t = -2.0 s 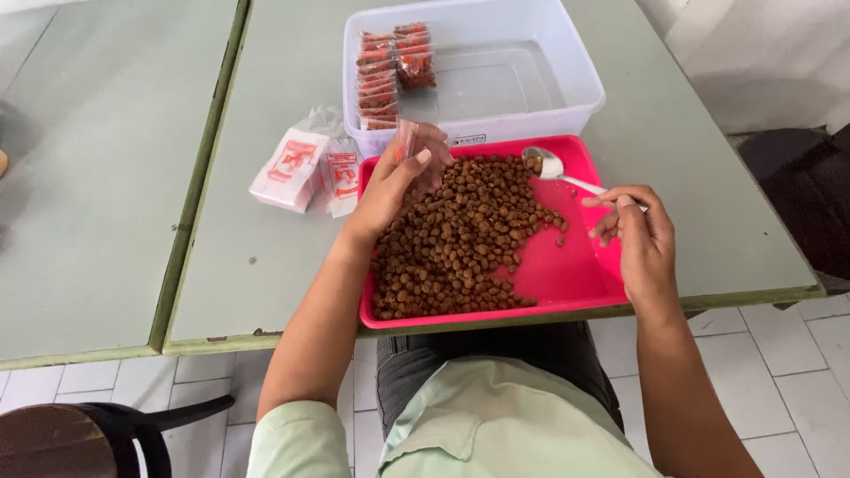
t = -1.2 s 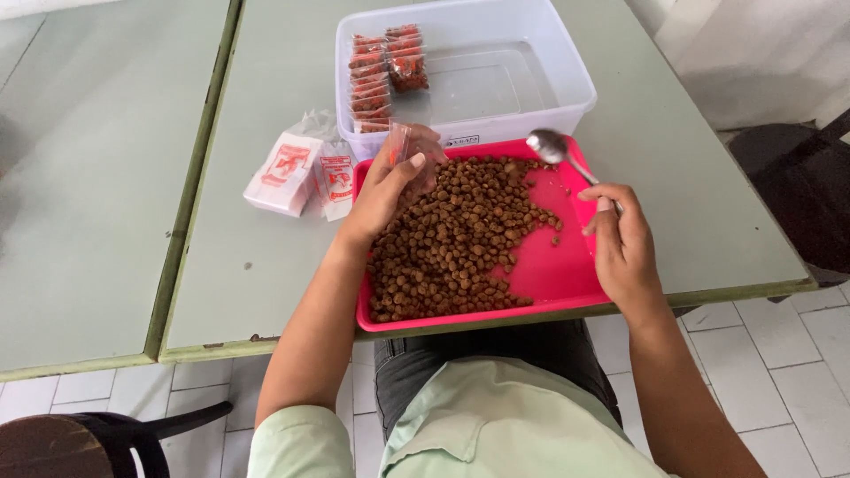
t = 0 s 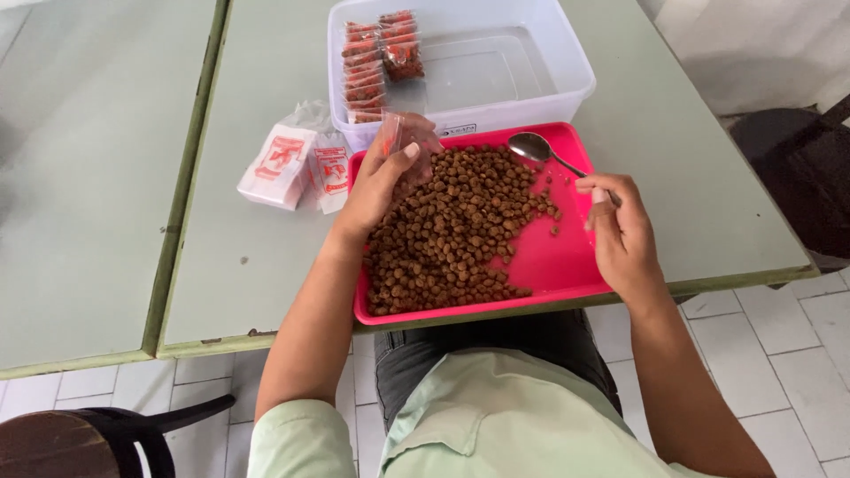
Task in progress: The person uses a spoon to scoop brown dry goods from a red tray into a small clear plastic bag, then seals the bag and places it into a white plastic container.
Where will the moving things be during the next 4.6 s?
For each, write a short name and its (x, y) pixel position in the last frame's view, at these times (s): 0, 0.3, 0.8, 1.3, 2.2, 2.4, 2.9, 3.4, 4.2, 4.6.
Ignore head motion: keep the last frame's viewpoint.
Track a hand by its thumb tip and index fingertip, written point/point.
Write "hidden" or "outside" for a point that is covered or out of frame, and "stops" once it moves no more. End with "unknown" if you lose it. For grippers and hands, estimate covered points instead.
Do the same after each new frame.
metal spoon: (554, 158) (580, 162) (565, 173) (571, 172) (542, 172) (554, 164) (553, 162) (549, 161) stops
left hand: (415, 151)/(432, 130) (414, 149)/(431, 128) (415, 149)/(434, 129) (413, 149)/(432, 127) (423, 157)/(423, 122) (426, 157)/(424, 121) (437, 165)/(425, 120) (441, 174)/(431, 129) (445, 182)/(425, 130) (444, 175)/(423, 141)
right hand: (606, 196)/(583, 187) (621, 188)/(604, 184) (603, 193)/(585, 192) (607, 187)/(592, 190) (609, 184)/(590, 189) (622, 183)/(600, 186) (628, 183)/(603, 186) (624, 186)/(604, 185) (623, 187)/(602, 186) (616, 186)/(593, 191)

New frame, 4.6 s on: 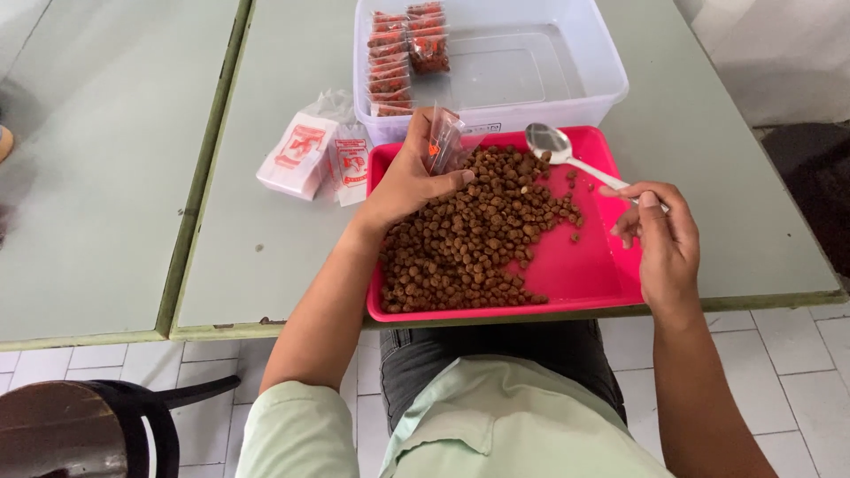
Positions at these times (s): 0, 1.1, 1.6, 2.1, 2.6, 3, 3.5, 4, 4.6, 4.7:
metal spoon: (575, 162) (559, 117) (594, 139) (591, 156) (616, 166) (540, 213) (495, 209) (514, 200) stops
small clear plastic bag: (445, 138) (463, 148) (428, 139) (441, 155) (427, 136) (419, 139) (449, 147) (456, 147) (468, 152) (461, 144)
left hand: (471, 175)/(451, 138) (476, 183)/(458, 150) (428, 144)/(437, 106) (440, 141)/(461, 127) (403, 101)/(447, 90) (398, 98)/(445, 99) (444, 128)/(467, 118) (484, 193)/(462, 135) (479, 187)/(481, 139) (479, 181)/(476, 129)
right hand: (649, 196)/(624, 200) (620, 189)/(602, 178) (653, 194)/(633, 192) (648, 203)/(627, 202) (665, 208)/(647, 202) (618, 227)/(593, 234) (567, 218)/(540, 224) (589, 210)/(559, 217) (596, 217)/(564, 221) (605, 217)/(574, 222)

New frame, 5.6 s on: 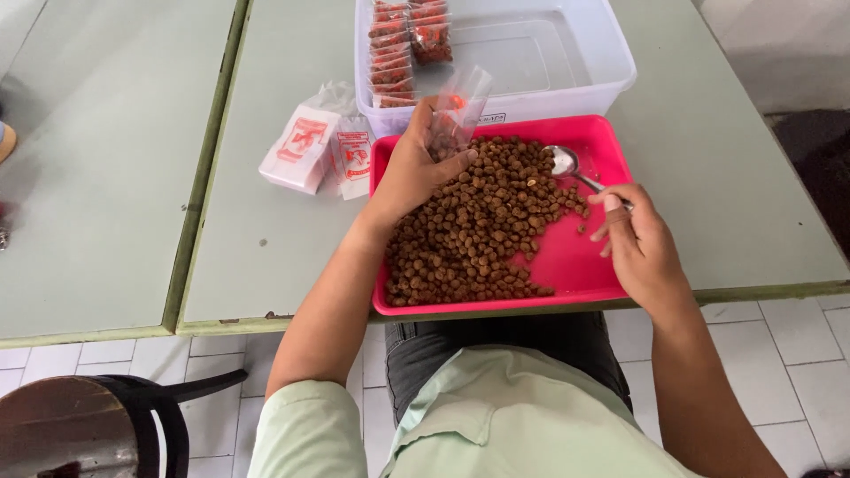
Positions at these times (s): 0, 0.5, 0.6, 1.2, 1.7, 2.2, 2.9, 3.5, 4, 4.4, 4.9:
metal spoon: (582, 178) (577, 175) (580, 168) (582, 165) (585, 164) (582, 165) (545, 104) (647, 208) (604, 224) (572, 211) (563, 170)
small clear plastic bag: (457, 113) (455, 110) (456, 109) (456, 109) (457, 109) (458, 113) (473, 131) (457, 116) stops
left hand: (474, 152)/(461, 112) (470, 155)/(453, 107) (471, 151)/(457, 110) (470, 152)/(455, 109) (470, 151)/(456, 111) (472, 154)/(456, 118) (480, 174)/(467, 136) (475, 157)/(462, 123) (473, 156)/(462, 127) (472, 153)/(462, 125) (470, 155)/(455, 119)
right hand: (612, 200)/(595, 202) (649, 193)/(623, 195) (656, 191)/(633, 196) (659, 192)/(639, 197) (661, 191)/(639, 198) (657, 193)/(637, 196) (623, 171)/(598, 165) (703, 231)/(684, 231) (629, 268)/(610, 252) (613, 236)/(593, 233) (645, 205)/(619, 206)

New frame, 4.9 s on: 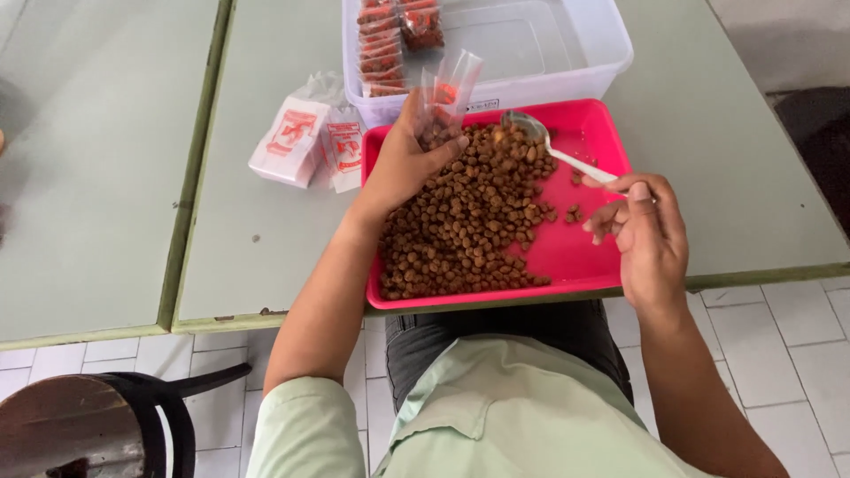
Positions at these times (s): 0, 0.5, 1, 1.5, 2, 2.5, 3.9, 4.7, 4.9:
metal spoon: (559, 155) (553, 162) (552, 160) (559, 78) (528, 79) (614, 150) (566, 174) (546, 178) (548, 177)
small clear plastic bag: (446, 100) (443, 98) (444, 100) (464, 120) (462, 119) (454, 111) stops
left hand: (463, 142)/(446, 105) (463, 138)/(449, 109) (462, 141)/(446, 116) (468, 158)/(458, 118) (470, 157)/(458, 120) (466, 149)/(453, 116) stops
right hand: (644, 189)/(617, 191) (635, 193)/(611, 198) (637, 189)/(611, 194) (669, 134)/(636, 138) (609, 152)/(584, 146) (659, 181)/(648, 176) (636, 211)/(610, 208) (626, 217)/(597, 217) (624, 217)/(597, 217)

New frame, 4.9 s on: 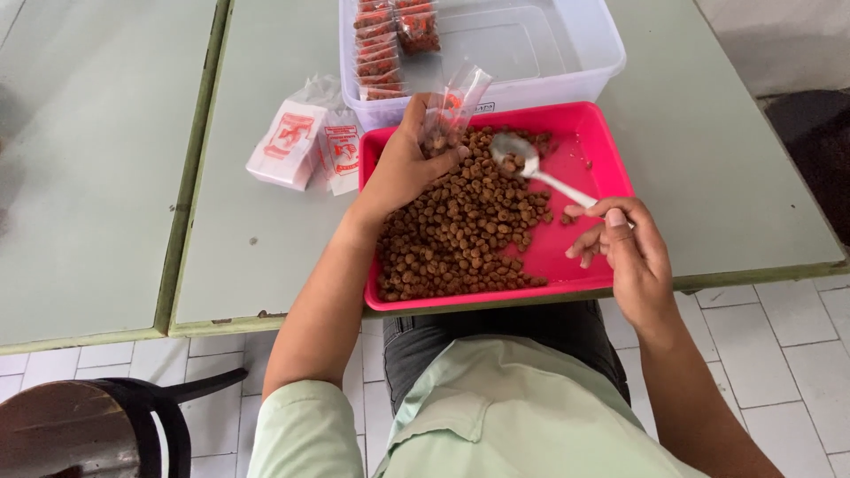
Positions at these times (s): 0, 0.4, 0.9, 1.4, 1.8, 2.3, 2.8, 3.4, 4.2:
metal spoon: (545, 178) (548, 173) (547, 171) (545, 88) (540, 82) (591, 161) (600, 178) (555, 187) (567, 144)
small clear plastic bag: (453, 109) (454, 111) (453, 113) (467, 126) (462, 127) (409, 92) (405, 93) (391, 81) (442, 118)
left hand: (464, 155)/(450, 117) (467, 157)/(451, 115) (467, 163)/(450, 119) (471, 168)/(463, 126) (469, 168)/(463, 125) (410, 101)/(430, 93) (395, 83)/(430, 102) (435, 117)/(424, 90) (465, 157)/(460, 122)
right hand: (620, 217)/(593, 217) (622, 219)/(597, 217) (632, 209)/(602, 210) (628, 155)/(600, 153) (616, 162)/(590, 153) (655, 180)/(632, 184) (637, 211)/(617, 207) (589, 212)/(570, 213) (651, 182)/(625, 184)

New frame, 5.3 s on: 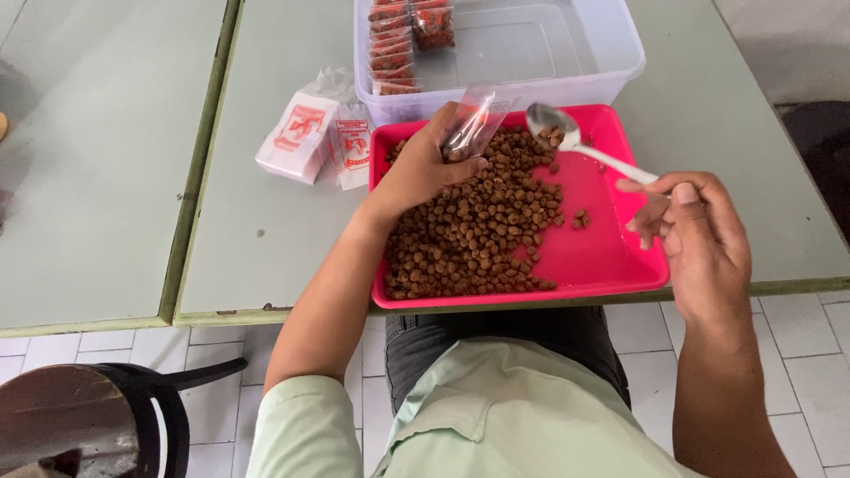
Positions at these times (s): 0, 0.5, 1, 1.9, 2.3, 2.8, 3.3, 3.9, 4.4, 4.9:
metal spoon: (588, 151) (587, 101) (562, 100) (581, 183) (571, 170) (576, 168) (565, 177) (577, 166) (570, 172) (598, 114)
small clear plastic bag: (473, 127) (488, 139) (487, 141) (461, 115) (463, 113) (461, 113) (463, 114) (463, 115) (464, 117) (478, 136)
left hand: (486, 163)/(476, 129) (491, 183)/(497, 120) (491, 185)/(502, 118) (479, 156)/(472, 115) (479, 155)/(474, 118) (479, 153)/(472, 120) (476, 157)/(473, 122) (480, 157)/(474, 121) (482, 159)/(475, 123) (487, 176)/(493, 124)
right hand: (683, 191)/(654, 195) (693, 160)/(660, 161) (652, 172)/(620, 165) (599, 213)/(586, 207) (636, 202)/(607, 200) (653, 207)/(621, 207) (639, 211)/(610, 214) (649, 208)/(618, 208) (644, 211)/(615, 211) (693, 176)/(659, 178)

